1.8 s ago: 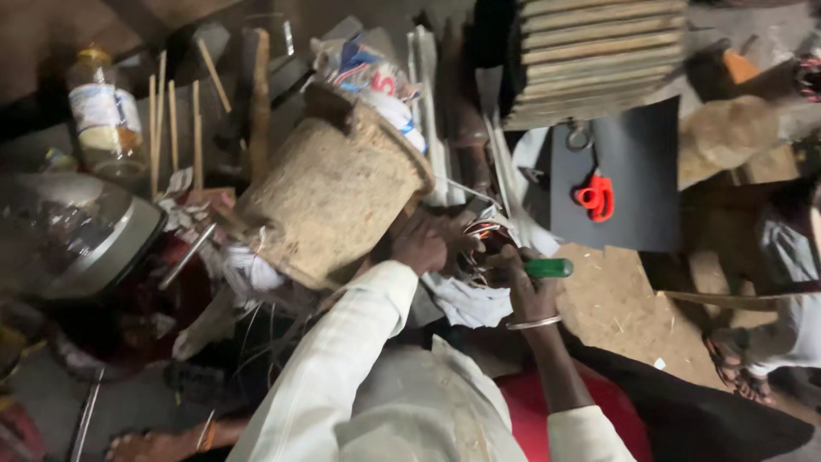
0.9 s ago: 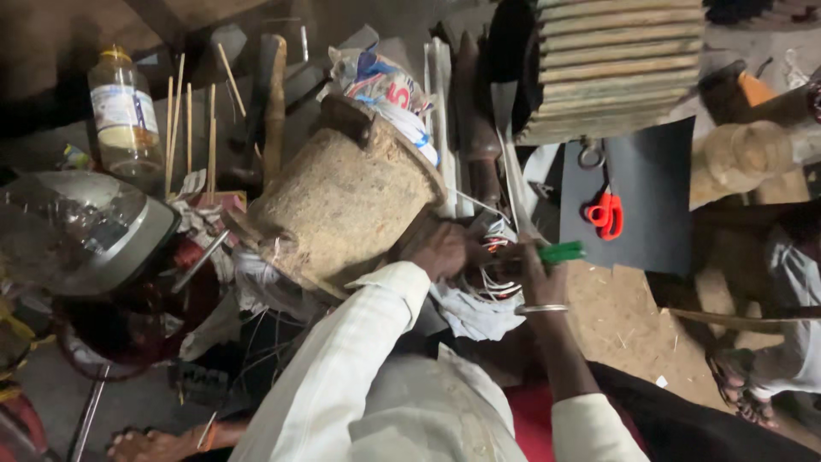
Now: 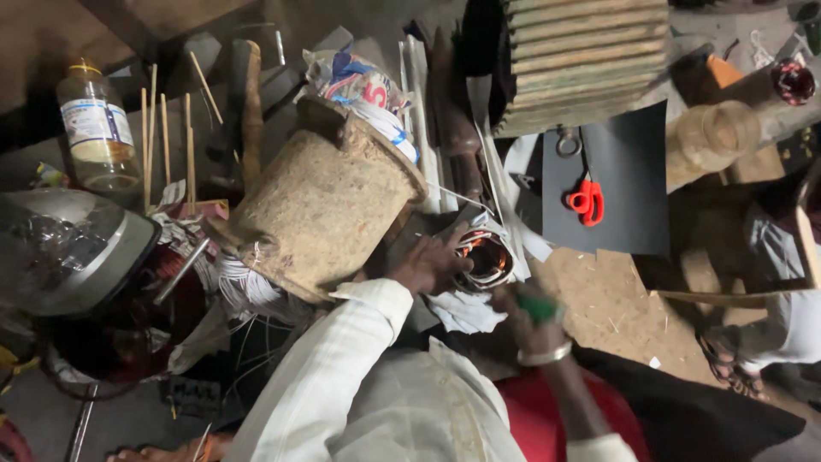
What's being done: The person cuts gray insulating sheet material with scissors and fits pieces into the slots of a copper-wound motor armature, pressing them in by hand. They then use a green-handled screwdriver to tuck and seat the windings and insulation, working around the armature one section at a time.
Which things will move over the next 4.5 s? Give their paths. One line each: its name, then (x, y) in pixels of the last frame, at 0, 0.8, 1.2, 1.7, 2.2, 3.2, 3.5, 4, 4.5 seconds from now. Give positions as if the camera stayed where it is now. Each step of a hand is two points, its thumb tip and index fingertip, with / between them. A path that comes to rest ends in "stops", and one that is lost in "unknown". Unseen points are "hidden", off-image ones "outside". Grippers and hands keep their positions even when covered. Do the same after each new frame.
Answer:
green-handled screwdriver: (530, 303) (490, 349) (516, 327) (486, 371) (607, 298) (526, 222) (536, 212) (506, 225) (500, 272)
left hand: (457, 284)/(466, 265) (475, 273)/(467, 234) (475, 267)/(466, 225) (475, 274)/(473, 229) (457, 276)/(457, 250) (482, 271)/(448, 244) (485, 263)/(449, 239) (481, 262)/(456, 242) (480, 260)/(463, 241)
right hand: (504, 293)/(500, 289) (472, 328)/(473, 317) (494, 313)/(491, 310) (467, 349)/(470, 341) (583, 281)/(572, 273) (490, 224)/(492, 236) (498, 221)/(497, 231) (480, 230)/(482, 232) (475, 274)/(476, 263)

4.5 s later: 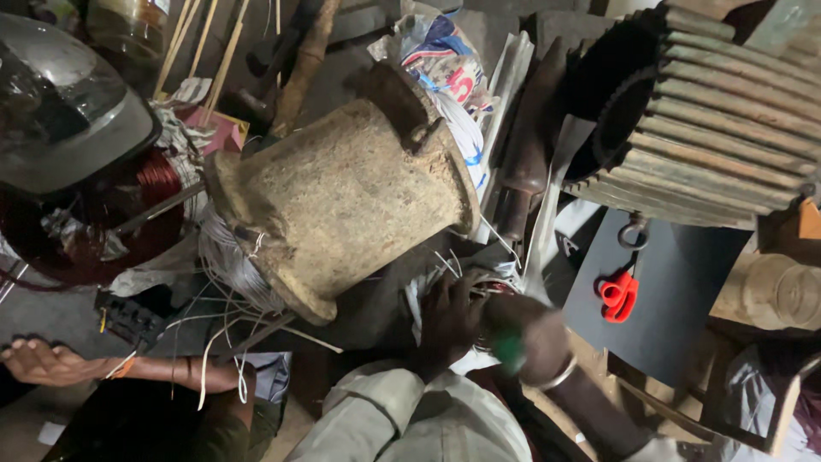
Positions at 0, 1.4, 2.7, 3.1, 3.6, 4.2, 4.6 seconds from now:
green-handled screwdriver: (505, 341) (528, 346) (598, 322) (517, 336) (603, 371) (500, 404) (570, 400)
left hand: (483, 302)/(475, 275) (480, 297)/(474, 274) (482, 293)/(474, 269) (479, 291)/(469, 264) (466, 289)/(458, 264) (475, 288)/(460, 260) (474, 290)/(465, 262)
right hand: (478, 330)/(483, 318) (502, 317)/(506, 316) (569, 297)/(561, 300) (506, 315)/(512, 317) (608, 346)/(571, 343) (481, 379)/(496, 369) (565, 377)/(546, 369)

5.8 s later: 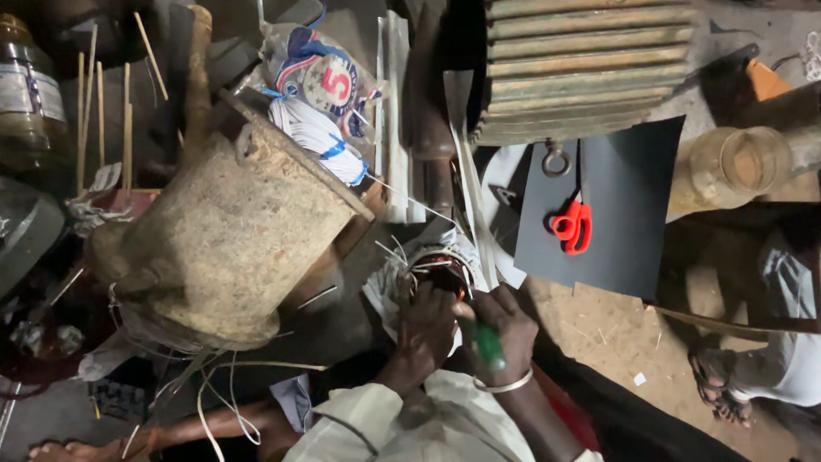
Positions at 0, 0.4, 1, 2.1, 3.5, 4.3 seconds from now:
green-handled screwdriver: (480, 334) (450, 329) (429, 357) (450, 337) (464, 336) (520, 267)
left hand: (457, 322)/(451, 303) (454, 320)/(450, 300) (454, 319)/(452, 299) (457, 319)/(457, 307) (453, 300)/(423, 255) (434, 286)/(422, 259)
right hand: (457, 309)/(468, 296) (438, 310)/(438, 293) (431, 339)/(434, 321) (433, 322)/(431, 306) (435, 328)/(422, 313) (523, 253)/(524, 232)

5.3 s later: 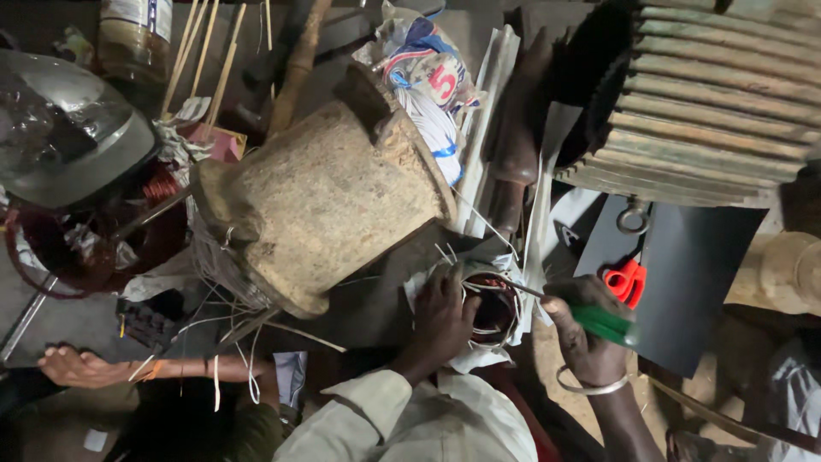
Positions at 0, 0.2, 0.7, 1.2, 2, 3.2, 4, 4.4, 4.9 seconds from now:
green-handled screwdriver: (577, 314) (560, 308) (530, 310) (530, 322) (534, 312) (530, 288) hidden hidden hidden
left hand: (477, 301)/(457, 262) (478, 299)/(459, 262) (481, 296)/(462, 261) (481, 295)/(465, 261) (480, 294)/(466, 263) (480, 289)/(489, 276) (485, 273)/(489, 265) (483, 276)/(483, 272) (495, 282)/(501, 271)
right hand: (543, 300)/(554, 291) (520, 297)/(534, 286) (487, 305)/(499, 290) (501, 326)/(491, 303) (503, 314)/(496, 300) (534, 310)/(529, 276) (512, 298)/(516, 296) (511, 296)/(518, 288) (505, 295)/(509, 291)

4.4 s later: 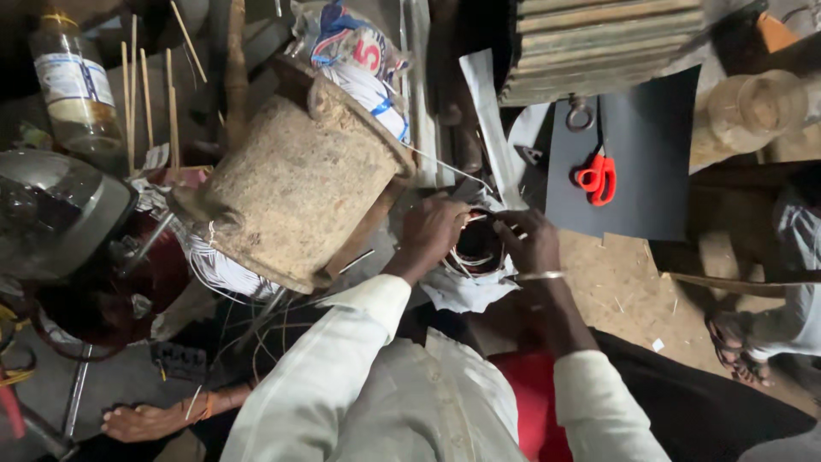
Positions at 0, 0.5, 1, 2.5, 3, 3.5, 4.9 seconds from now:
left hand: (467, 217)/(466, 214) (480, 218)/(482, 208) (434, 272)/(435, 266) (456, 270)/(456, 237) (455, 271)/(453, 228) (455, 279)/(453, 231) (447, 286)/(434, 227)
right hand: (499, 227)/(503, 218) (493, 227)/(495, 222) (535, 332)/(543, 330) (496, 239)/(498, 231) (493, 243)/(490, 223) (491, 244)/(493, 227) (498, 321)/(500, 318)

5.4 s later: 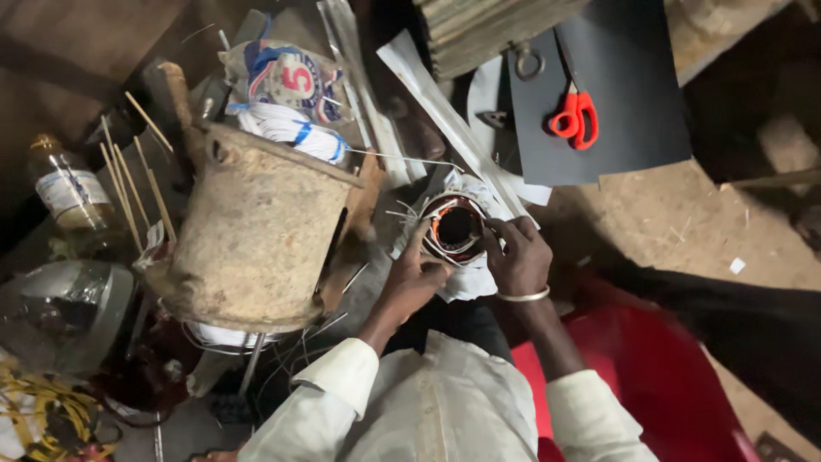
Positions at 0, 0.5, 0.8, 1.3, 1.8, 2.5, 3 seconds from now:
left hand: (447, 269)/(427, 217) (460, 264)/(436, 215) (465, 264)/(442, 214) (470, 264)/(447, 211) (454, 216)/(446, 197) (476, 195)/(472, 186) (405, 222)/(405, 216)
right hand: (485, 233)/(490, 225) (478, 218)/(479, 208) (485, 211)/(490, 201) (497, 208)/(497, 196) (523, 201)/(526, 193) (490, 218)/(501, 202) (530, 292)/(539, 282)

